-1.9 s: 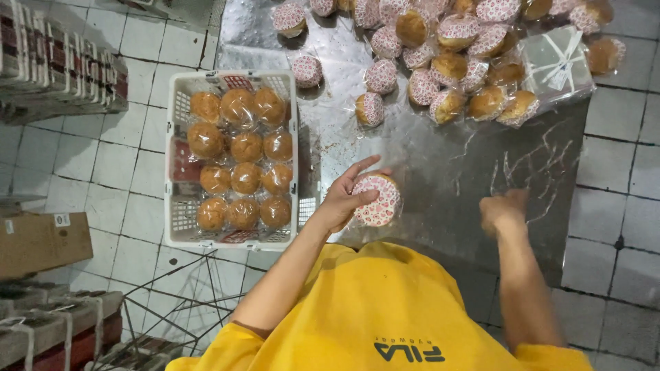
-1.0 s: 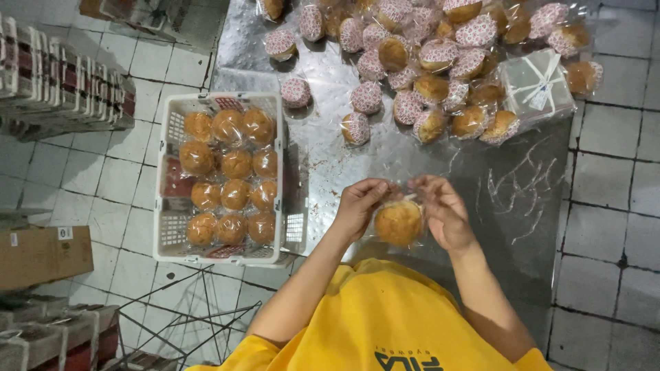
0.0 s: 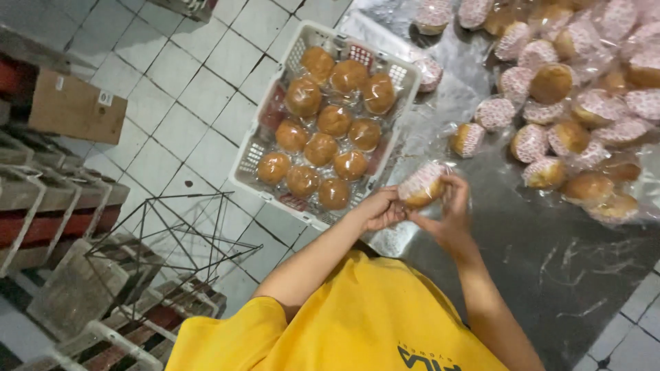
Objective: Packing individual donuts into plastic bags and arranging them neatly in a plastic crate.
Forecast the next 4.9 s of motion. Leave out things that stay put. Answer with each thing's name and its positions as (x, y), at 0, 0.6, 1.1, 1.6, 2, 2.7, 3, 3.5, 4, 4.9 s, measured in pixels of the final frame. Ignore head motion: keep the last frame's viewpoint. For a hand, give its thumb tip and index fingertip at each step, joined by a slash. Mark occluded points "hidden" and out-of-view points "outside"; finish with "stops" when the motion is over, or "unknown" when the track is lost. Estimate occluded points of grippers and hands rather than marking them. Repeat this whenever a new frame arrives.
bagged donut in pink patterned liner: (424, 185) (332, 114) stops
bagged donut in pink patterned liner: (467, 139) (467, 139) (449, 158) (468, 219) (473, 243) (459, 251) (461, 258) (476, 265) (443, 219) (460, 240)
left hand: (404, 195)/(406, 189) (322, 133)/(331, 107) (426, 197)/(418, 150) (461, 241)/(462, 190) (471, 240)/(479, 207) (459, 266)/(463, 226) (463, 272)/(480, 215) (481, 280)/(495, 205) (449, 211)/(449, 191) (473, 188)/(477, 192)
right hand: (409, 215)/(441, 176) (364, 105)/(369, 100) (448, 144)/(468, 148) (499, 213)/(525, 186) (511, 236)/(514, 220) (468, 263)/(466, 237) (491, 229)/(495, 219) (511, 207)/(513, 208) (507, 243)/(522, 233) (510, 213)/(513, 214)

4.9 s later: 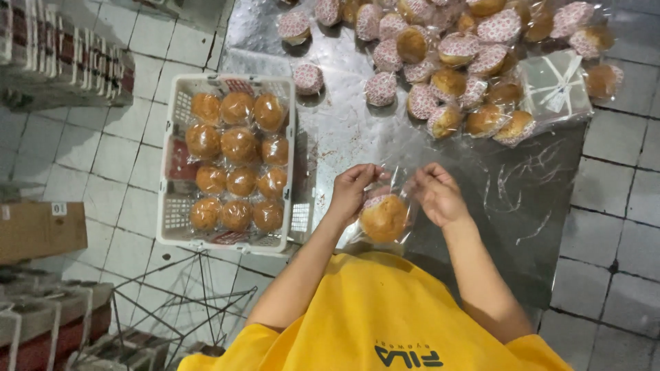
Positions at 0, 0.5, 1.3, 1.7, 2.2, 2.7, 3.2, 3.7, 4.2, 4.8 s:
bagged donut in pink patterned liner: (385, 216) (377, 203) (275, 148) (274, 152) stops
bagged donut in pink patterned liner: (381, 89) (381, 89) (381, 89) (383, 82) (362, 162) (383, 187) (368, 195) (366, 202) (370, 216) (349, 239)
left hand: (373, 166)/(380, 168) (360, 205)/(356, 204) (249, 169)/(251, 140) (276, 177)/(270, 137) (357, 163)/(350, 148) (368, 214)/(369, 163) (369, 217)/(360, 182) (334, 223)/(355, 193) (349, 223)/(373, 203) (327, 228)/(356, 216)
right hand: (417, 175)/(421, 175) (391, 211)/(397, 210) (261, 155)/(273, 125) (357, 81)/(384, 63) (359, 175)/(373, 139) (382, 211)/(405, 168) (392, 188)/(384, 165) (386, 198)/(372, 173) (389, 206)/(378, 184) (343, 226)/(337, 218)

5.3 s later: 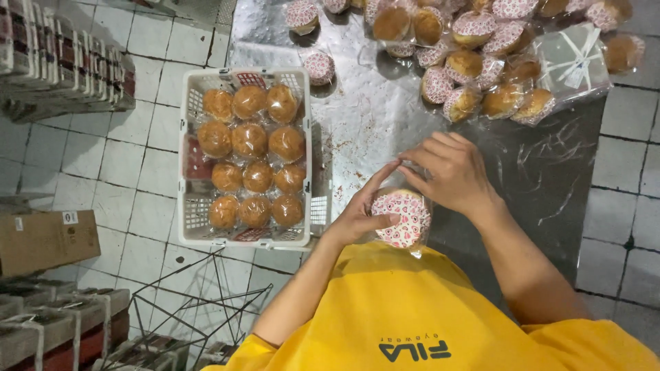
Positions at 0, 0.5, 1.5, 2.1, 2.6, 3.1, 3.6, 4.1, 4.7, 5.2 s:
bagged donut in pink patterned liner: (400, 217) (408, 212) (418, 183) (404, 177) (399, 174) (218, 179) stops
bagged donut in pink patterned liner: (436, 85) (436, 85) (436, 85) (436, 85) (436, 85) (436, 85) (436, 85) (433, 92) (404, 142) (384, 191)
left hand: (396, 218)/(391, 156) (400, 210)/(398, 160) (411, 149)/(416, 143) (385, 167)/(383, 166) (382, 185)/(381, 179) (228, 209)/(209, 187) (249, 186)/(242, 169) (388, 194)/(390, 188) (401, 187)/(381, 149) (387, 195)/(381, 153)
right hand: (400, 166)/(402, 159) (481, 119)/(482, 120) (439, 185)/(419, 166) (423, 170)/(425, 171) (410, 175)/(411, 169) (228, 196)/(217, 169) (365, 109)/(370, 95) (418, 108)/(429, 92) (404, 133)/(411, 137) (398, 189)/(400, 169)

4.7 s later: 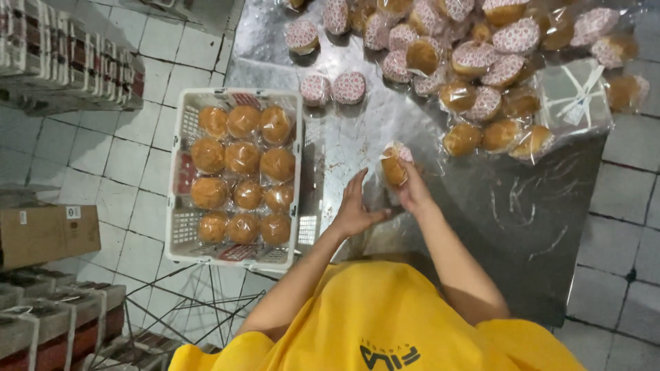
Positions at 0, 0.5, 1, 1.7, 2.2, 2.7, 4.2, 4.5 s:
bagged donut in pink patterned liner: (396, 165) (364, 222) (341, 246) (345, 210) (395, 220) (402, 212) (240, 193) (247, 196)
left hand: (387, 214)/(370, 173) (366, 227)/(364, 183) (343, 250)/(340, 194) (344, 201)/(338, 174) (381, 192)/(383, 177) (386, 181)/(389, 179) (241, 211)/(238, 177) (277, 204)/(265, 212)
right hand: (395, 157)/(404, 160) (378, 221)/(383, 200) (344, 200)/(345, 196) (415, 216)/(419, 201) (402, 219)/(395, 197) (426, 188)/(434, 189) (253, 208)/(246, 190) (445, 122)/(477, 118)

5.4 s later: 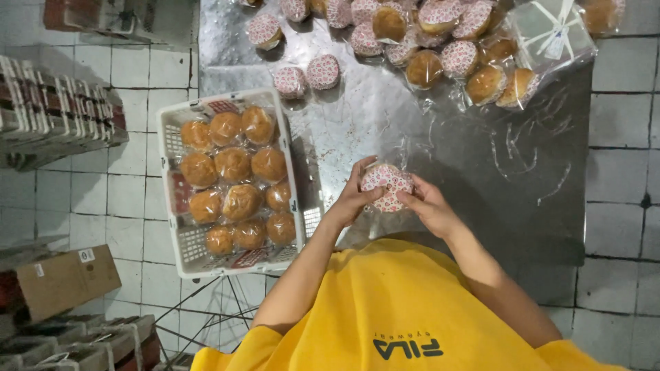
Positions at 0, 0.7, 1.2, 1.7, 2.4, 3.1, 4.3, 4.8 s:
bagged donut in pink patterned liner: (387, 188) (335, 222) (353, 236) (345, 212) (397, 209) (386, 206) (268, 201) (270, 205)
bagged donut in pink patterned liner: (486, 85) (486, 85) (486, 85) (486, 85) (486, 85) (486, 85) (486, 85) (461, 124)
left hand: (383, 189)/(373, 163) (335, 230)/(326, 175) (351, 246)/(337, 175) (346, 209)/(342, 180) (372, 164)/(375, 165) (371, 202)/(372, 204) (280, 220)/(269, 187) (393, 210)/(392, 182)
right hand: (396, 197)/(396, 174) (362, 162)/(355, 156) (363, 164)/(360, 166) (443, 198)/(440, 190) (409, 203)/(405, 172) (399, 204)/(403, 202) (383, 118)/(388, 102) (442, 134)/(463, 110)

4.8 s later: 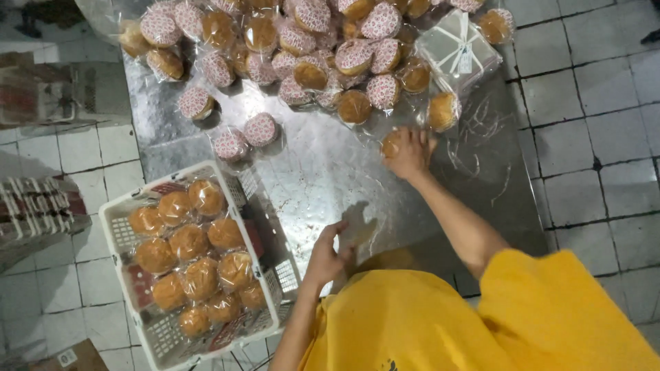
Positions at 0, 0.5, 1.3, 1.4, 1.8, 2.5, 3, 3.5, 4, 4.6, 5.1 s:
bagged donut in pink patterned liner: (398, 146) (330, 247) (286, 311) (288, 313) (282, 302) (337, 263) (357, 233) (350, 235) (188, 336) (166, 339) (196, 332)
left hand: (350, 249)/(343, 221) (337, 258)/(322, 228) (299, 313)/(277, 254) (300, 316)/(277, 256) (281, 282)/(283, 248) (313, 226)/(322, 222) (321, 205)/(324, 207) (340, 229)/(341, 229) (204, 322)/(215, 322) (197, 318)/(183, 312) (333, 248)/(331, 238)
right hand: (384, 159)/(397, 133) (347, 255)/(348, 237) (285, 243)/(284, 243) (290, 240)/(290, 241) (383, 219)/(382, 212) (352, 243)/(344, 224) (367, 188)/(376, 187) (365, 235)/(371, 229) (218, 328)/(200, 296) (262, 268)/(258, 264) (437, 108)/(469, 96)

